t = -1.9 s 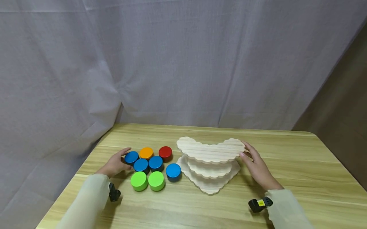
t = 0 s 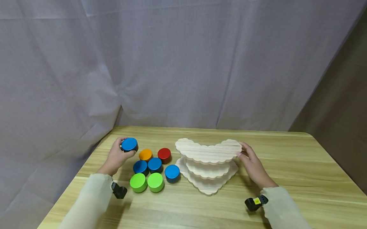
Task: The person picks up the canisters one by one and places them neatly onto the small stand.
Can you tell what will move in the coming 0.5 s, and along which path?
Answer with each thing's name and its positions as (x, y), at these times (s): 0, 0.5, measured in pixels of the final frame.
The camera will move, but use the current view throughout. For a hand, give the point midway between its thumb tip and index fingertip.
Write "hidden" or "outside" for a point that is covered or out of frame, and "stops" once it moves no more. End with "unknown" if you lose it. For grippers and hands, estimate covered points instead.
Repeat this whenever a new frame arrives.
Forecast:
blue round canister: (130, 145) (143, 138)
left hand: (139, 145) (152, 137)

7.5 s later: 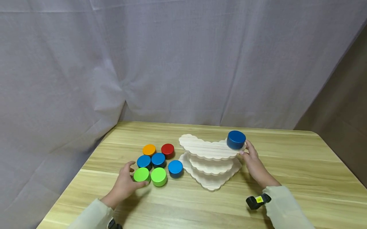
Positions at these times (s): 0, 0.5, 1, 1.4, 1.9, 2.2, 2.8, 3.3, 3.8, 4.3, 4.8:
green round canister: (142, 176) (142, 176) (142, 176) (139, 175) (137, 166) (144, 160) (168, 150) (187, 145) (207, 142) (217, 142) (221, 143)
left hand: (148, 172) (149, 175) (151, 176) (149, 175) (145, 166) (153, 159) (178, 149) (196, 145) (214, 143) (225, 142) (228, 144)

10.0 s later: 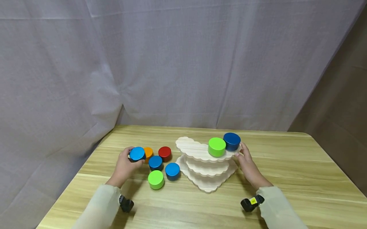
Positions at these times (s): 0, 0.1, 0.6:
blue round canister: (137, 155) (139, 153) (155, 149)
left hand: (146, 154) (148, 153) (165, 149)

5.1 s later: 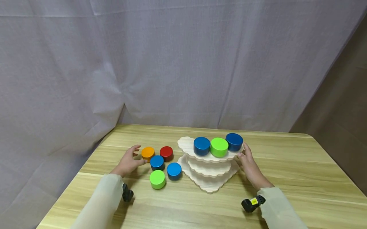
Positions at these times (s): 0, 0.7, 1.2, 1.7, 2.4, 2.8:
orange round canister: (148, 154) (148, 153) (148, 153) (145, 150) (146, 143) (156, 140)
left hand: (150, 153) (155, 154) (155, 154) (153, 150) (155, 142) (166, 139)

